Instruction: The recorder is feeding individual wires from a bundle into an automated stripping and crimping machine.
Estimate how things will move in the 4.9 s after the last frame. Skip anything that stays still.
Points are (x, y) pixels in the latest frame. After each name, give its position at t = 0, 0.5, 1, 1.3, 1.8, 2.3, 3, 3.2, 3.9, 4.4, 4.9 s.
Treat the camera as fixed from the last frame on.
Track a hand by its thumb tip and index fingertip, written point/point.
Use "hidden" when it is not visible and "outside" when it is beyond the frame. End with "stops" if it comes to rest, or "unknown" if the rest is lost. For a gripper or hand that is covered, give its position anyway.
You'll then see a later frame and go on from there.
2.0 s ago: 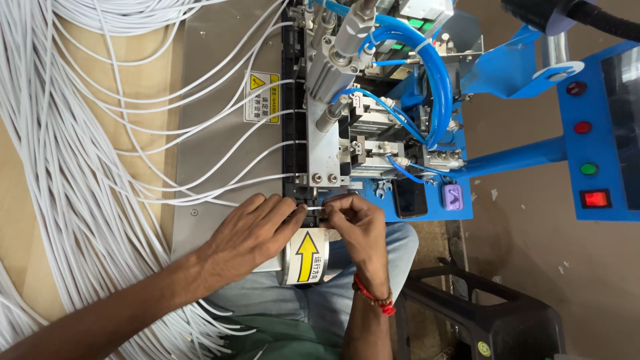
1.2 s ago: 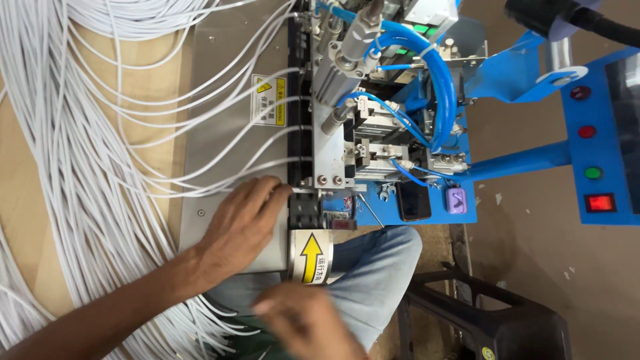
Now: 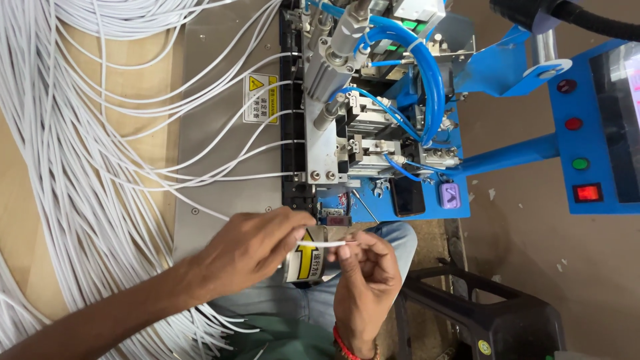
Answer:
white cable: (222, 217) (221, 232) (226, 234) (224, 237) (227, 216) (212, 219) (216, 215) (216, 215) (204, 206) (237, 202) (237, 202)
white cable: hidden hidden hidden hidden hidden hidden hidden hidden hidden (202, 304) (277, 268)
left hand: (301, 235)/(308, 219) (299, 256)/(317, 243) (301, 259)/(318, 245) (301, 255)/(314, 240) (288, 241)/(310, 225) (276, 227)/(297, 203) (274, 227)/(295, 202) (274, 229)/(294, 202) (274, 193)/(276, 172) (286, 214)/(296, 193) (292, 225)/(297, 208)
right hand: (343, 250)/(356, 235) (331, 257)/(349, 243) (333, 252)/(348, 233) (324, 251)/(334, 248) (337, 237)/(332, 230) (331, 205)/(328, 205) (329, 205)/(325, 201) (328, 202)/(324, 200) (231, 314)/(237, 301) (201, 315)/(201, 293) (266, 275)/(275, 265)

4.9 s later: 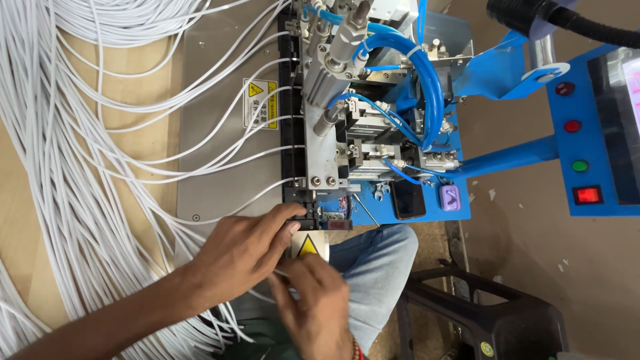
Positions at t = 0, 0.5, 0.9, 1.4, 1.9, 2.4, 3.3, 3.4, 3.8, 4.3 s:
white cable: (278, 272) (209, 256) (214, 254) (216, 254) (218, 255) (216, 255) (218, 233) (220, 231) (224, 229) (215, 229)
left hand: (293, 230)/(297, 213) (304, 246)/(302, 225) (304, 259)/(316, 238) (296, 262)/(318, 240) (305, 262)/(314, 251) (300, 256)/(305, 250) (293, 248)/(305, 235) (291, 247)/(308, 228) (295, 263)/(317, 251) (279, 238)/(304, 210)
right hand: (267, 279)/(275, 269) (302, 271)/(299, 258) (328, 256)/(345, 236) (329, 256)/(334, 242) (329, 258)/(334, 246) (329, 257)/(339, 242) (338, 246)/(332, 238) (336, 234)/(331, 229) (333, 270)/(333, 267) (330, 213)/(327, 212)

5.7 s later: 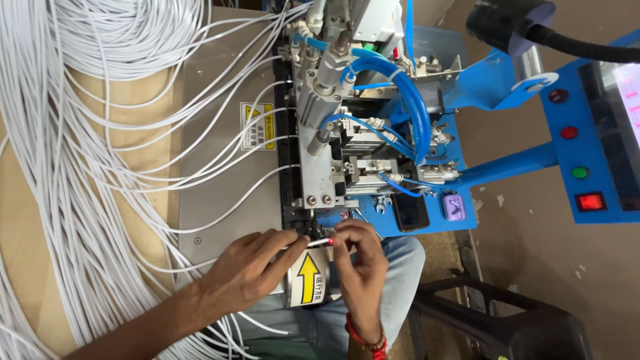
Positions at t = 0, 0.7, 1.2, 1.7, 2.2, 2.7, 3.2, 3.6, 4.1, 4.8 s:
white cable: (208, 263) (206, 260) (205, 257) (212, 252) (210, 253) (212, 250) (212, 251) (211, 252) (202, 259) (238, 217)
left hand: (278, 261)/(300, 237) (282, 259)/(296, 245) (287, 259)/(297, 244) (279, 257)/(300, 234) (272, 253)/(296, 228) (274, 253)/(297, 226) (273, 254)/(295, 228) (271, 256)/(291, 228) (269, 246)/(287, 226) (290, 245)/(293, 228)
right hand: (335, 249)/(334, 245) (326, 269)/(326, 264) (328, 266)/(328, 259) (329, 232)/(326, 231) (327, 230)/(323, 229) (326, 227)/(324, 229) (326, 229)/(323, 225) (322, 226)/(320, 220) (328, 238)/(329, 238) (275, 315)/(278, 300)

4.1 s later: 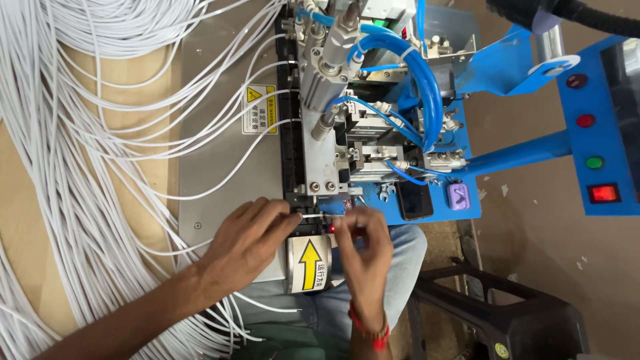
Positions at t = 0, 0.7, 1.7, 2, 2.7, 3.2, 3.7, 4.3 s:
white cable: (206, 243) (248, 200) stops
white cable: hidden (275, 279) (229, 241) (230, 244) (225, 245) (228, 216) (220, 220) (215, 228)
left hand: (274, 232)/(293, 212) (296, 232)/(299, 215) (303, 271)/(324, 252) (301, 273)/(326, 253) (301, 258)/(315, 243) (286, 242)/(310, 219) (279, 233)/(304, 210) (278, 233)/(301, 211)
right hand: (334, 226)/(335, 225) (279, 301)/(282, 287) (341, 265)/(361, 250) (339, 264)/(352, 244) (343, 263)/(348, 246) (335, 233)/(333, 229) (335, 212)/(332, 209) (336, 213)/(331, 213)

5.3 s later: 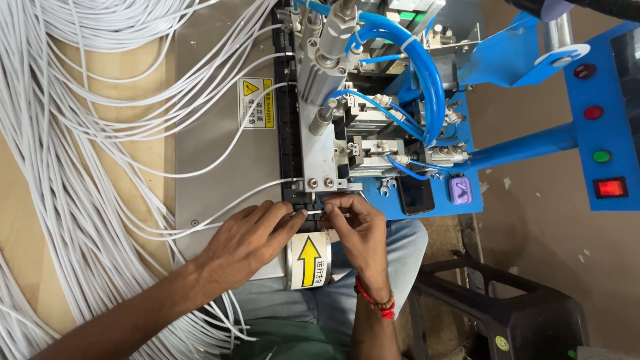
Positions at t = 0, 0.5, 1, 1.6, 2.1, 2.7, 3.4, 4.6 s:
white cable: (215, 224) (212, 223) (224, 188) (234, 196) stops
white cable: hidden hidden hidden hidden (217, 300) (239, 295) (276, 242) (226, 243)
left hand: (274, 239)/(297, 211) (274, 230)/(291, 209) (279, 212)/(287, 193) (295, 230)/(306, 219) (294, 243)/(312, 225) (294, 233)/(308, 208) (275, 199)/(271, 188) (303, 266)/(314, 252)
right hand: (329, 209)/(325, 204) (336, 219)/(335, 218) (228, 318)/(231, 301) (204, 314)/(202, 291) (231, 320)/(233, 306) (247, 315)/(247, 292) (317, 261)/(316, 249) (332, 258)/(352, 236)

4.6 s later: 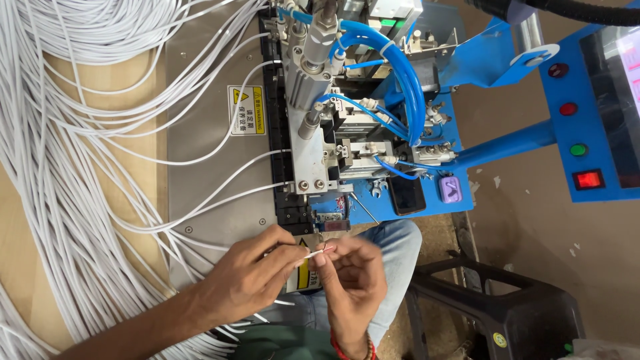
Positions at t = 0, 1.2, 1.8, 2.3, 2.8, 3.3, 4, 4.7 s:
white cable: (218, 247) (207, 237) (207, 234) (209, 234) (211, 232) (209, 237) (196, 238) (223, 216)
left hand: (294, 267)/(304, 253) (274, 242)/(292, 214) (268, 239)/(289, 212) (268, 240)/(290, 214) (271, 241)/(290, 214) (268, 243)/(287, 214) (269, 224)/(277, 205) (291, 241)/(289, 216)
right hand: (322, 259)/(341, 236) (323, 213)/(321, 210) (322, 213)/(320, 211) (321, 216)/(319, 212) (328, 217)/(321, 212) (322, 214)/(319, 207) (313, 259)/(308, 260) (307, 276)/(313, 265)

